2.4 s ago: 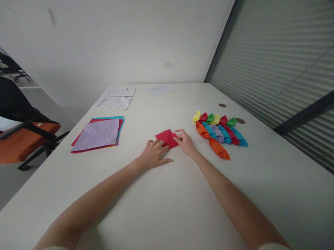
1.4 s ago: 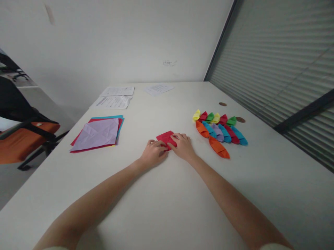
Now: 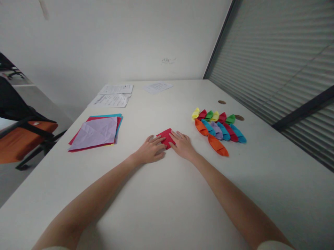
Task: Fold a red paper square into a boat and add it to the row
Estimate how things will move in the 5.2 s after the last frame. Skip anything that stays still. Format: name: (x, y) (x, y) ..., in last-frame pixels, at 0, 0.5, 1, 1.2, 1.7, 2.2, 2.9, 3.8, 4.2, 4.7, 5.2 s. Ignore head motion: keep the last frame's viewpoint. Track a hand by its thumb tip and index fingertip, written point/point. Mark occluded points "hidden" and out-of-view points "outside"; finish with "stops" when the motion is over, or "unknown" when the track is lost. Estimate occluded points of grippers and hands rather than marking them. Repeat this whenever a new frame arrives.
left hand: (163, 153)/(166, 149) (164, 155)/(167, 149) (164, 155)/(167, 149) (164, 155)/(167, 148) (164, 155)/(168, 149) (164, 153)/(168, 142) (161, 150)/(168, 147) (158, 150)/(169, 148) (161, 153)/(171, 149) (165, 153)/(170, 145) (165, 151)/(166, 141)

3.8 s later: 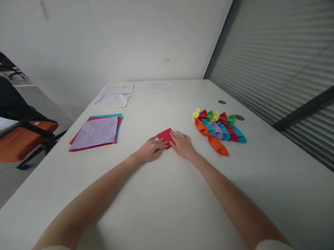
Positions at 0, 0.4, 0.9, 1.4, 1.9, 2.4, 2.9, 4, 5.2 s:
left hand: (159, 150)/(169, 148) (161, 152)/(171, 149) (165, 152)/(170, 145) (165, 151)/(166, 140) stops

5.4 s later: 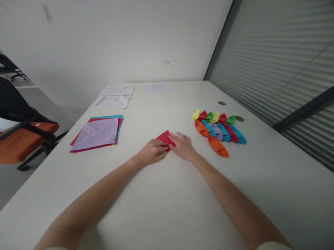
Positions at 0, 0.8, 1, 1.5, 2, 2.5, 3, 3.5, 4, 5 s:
left hand: (166, 153)/(170, 150) (164, 151)/(168, 148) (157, 144)/(161, 143) (160, 152)/(169, 154) (162, 153)/(169, 154) (162, 153)/(169, 154) (162, 153)/(170, 154) (160, 150)/(167, 153) (161, 153)/(170, 153) (166, 153)/(167, 142)

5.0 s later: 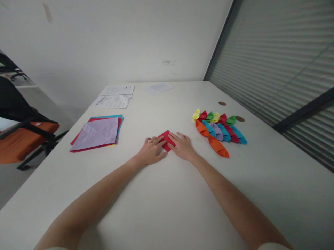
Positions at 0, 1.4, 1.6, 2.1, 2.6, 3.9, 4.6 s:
left hand: (166, 153)/(167, 142) (166, 155)/(171, 152) stops

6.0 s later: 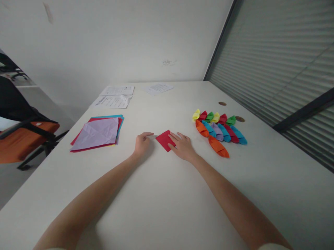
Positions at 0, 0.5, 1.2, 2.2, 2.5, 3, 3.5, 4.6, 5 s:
left hand: (147, 139)/(153, 135) (165, 149)/(166, 141) (166, 151)/(169, 149) (165, 151)/(169, 149) (165, 151)/(169, 149) (164, 151)/(169, 149) (160, 150)/(169, 152) (162, 154)/(170, 153) (162, 154)/(170, 153)

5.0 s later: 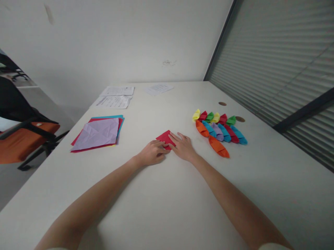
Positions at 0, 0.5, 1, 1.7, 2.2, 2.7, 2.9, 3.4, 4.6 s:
red folded paper square: (168, 140) (168, 140) (168, 140) (168, 140) (168, 140) (168, 140) (168, 139) (168, 139) (162, 126)
left hand: (163, 155)/(171, 153) (163, 155)/(171, 150) (164, 156)/(172, 152) (164, 157)/(171, 152) (169, 160)/(171, 152) (168, 160)/(170, 152) (168, 160)/(170, 153) (168, 159)/(170, 152) (154, 129)/(155, 128)
right hand: (169, 144)/(168, 135) (170, 143)/(168, 136) (170, 143)/(168, 135) (170, 143)/(168, 135) (172, 142)/(168, 135) (171, 145)/(173, 129) (177, 140)/(179, 124) (179, 142)/(171, 145) (172, 136)/(171, 136)

